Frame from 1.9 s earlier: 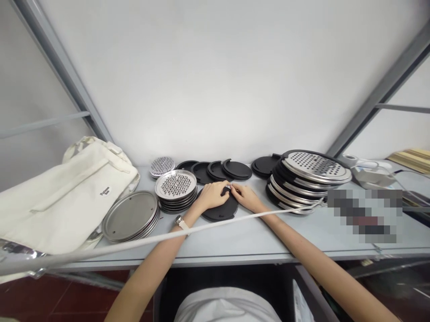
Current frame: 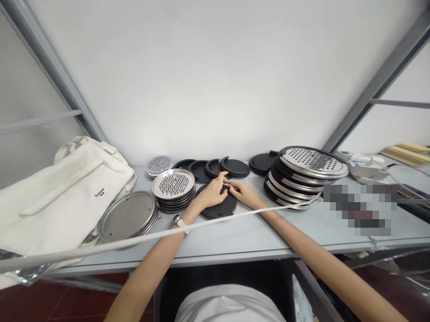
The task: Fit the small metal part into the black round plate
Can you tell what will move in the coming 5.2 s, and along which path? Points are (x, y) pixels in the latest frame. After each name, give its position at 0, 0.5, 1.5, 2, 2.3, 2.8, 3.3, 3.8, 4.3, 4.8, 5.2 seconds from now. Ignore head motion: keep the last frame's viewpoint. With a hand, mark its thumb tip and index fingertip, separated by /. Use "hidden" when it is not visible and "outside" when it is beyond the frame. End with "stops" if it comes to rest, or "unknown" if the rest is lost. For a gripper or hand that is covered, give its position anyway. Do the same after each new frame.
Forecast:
left hand: (226, 191)/(230, 174) (226, 191)/(231, 175) (226, 191)/(231, 177) (226, 191)/(231, 179) (226, 190)/(231, 180) (226, 190)/(231, 184) stops

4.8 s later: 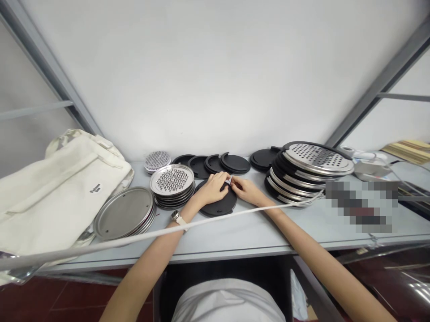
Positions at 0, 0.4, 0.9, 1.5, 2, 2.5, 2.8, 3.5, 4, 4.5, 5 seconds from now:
left hand: (227, 187)/(232, 182) (227, 187)/(229, 183) (227, 186)/(230, 183) (219, 184)/(229, 183) (219, 183)/(229, 183) (219, 183)/(228, 184) (219, 183)/(228, 184) (220, 184)/(229, 184) (220, 185)/(230, 185) (220, 187)/(233, 181) (218, 182)/(220, 188)

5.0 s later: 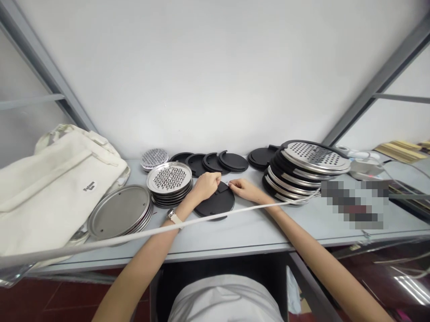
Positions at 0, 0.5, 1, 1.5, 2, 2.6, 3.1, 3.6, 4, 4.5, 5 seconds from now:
left hand: (216, 181)/(218, 186) (225, 193)/(219, 191) stops
right hand: (228, 185)/(237, 191) (228, 188)/(237, 195) (227, 188)/(234, 194) (228, 187)/(235, 194) (227, 183)/(233, 190) (228, 185)/(227, 184) (229, 188)/(229, 185) (230, 191)/(233, 187) (229, 188)/(230, 186) stops

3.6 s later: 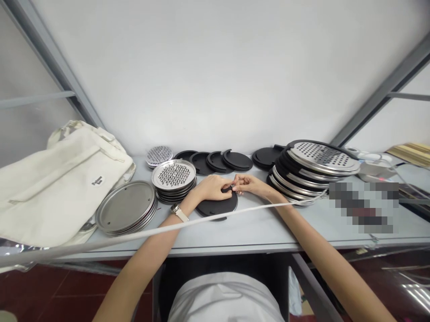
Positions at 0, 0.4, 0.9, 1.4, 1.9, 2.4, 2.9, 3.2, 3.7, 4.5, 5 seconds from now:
right hand: (234, 190)/(237, 186) (233, 187)/(234, 185) (235, 186)/(234, 184) (234, 187)/(234, 183) (234, 186)/(235, 185) (234, 184)/(236, 185) (233, 183)/(233, 184) (232, 181)/(233, 184) (231, 179)/(231, 182) (233, 176)/(232, 176) (231, 177)/(231, 177)

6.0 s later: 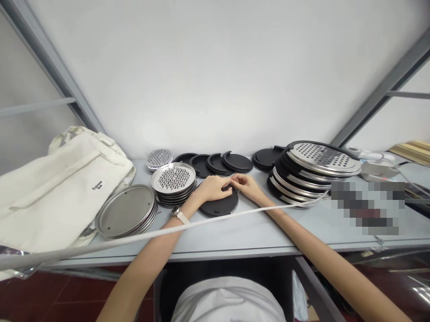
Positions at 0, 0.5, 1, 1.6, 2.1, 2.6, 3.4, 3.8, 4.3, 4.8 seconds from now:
right hand: (229, 181)/(229, 184) (230, 183)/(232, 182) (231, 183)/(234, 185) (232, 183)/(233, 184) (231, 183)/(233, 183) (231, 183)/(231, 181) (231, 182)/(237, 187) (230, 181)/(237, 189) (230, 182)/(234, 191) (232, 184)/(234, 193)

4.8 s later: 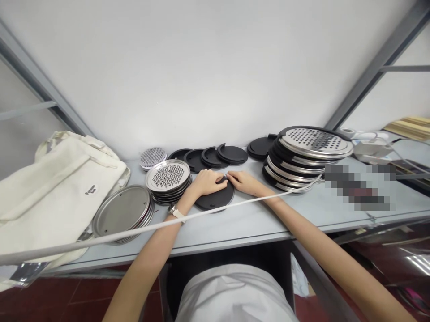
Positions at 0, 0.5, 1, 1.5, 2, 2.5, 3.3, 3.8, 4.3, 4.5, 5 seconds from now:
left hand: (226, 182)/(218, 184) (226, 182)/(220, 182) (226, 182)/(228, 176) stops
right hand: (228, 177)/(231, 184) (226, 177)/(231, 187) (230, 180)/(229, 186) (229, 179)/(230, 186) (231, 181)/(232, 189) (231, 181)/(233, 189) (230, 181)/(236, 190) stops

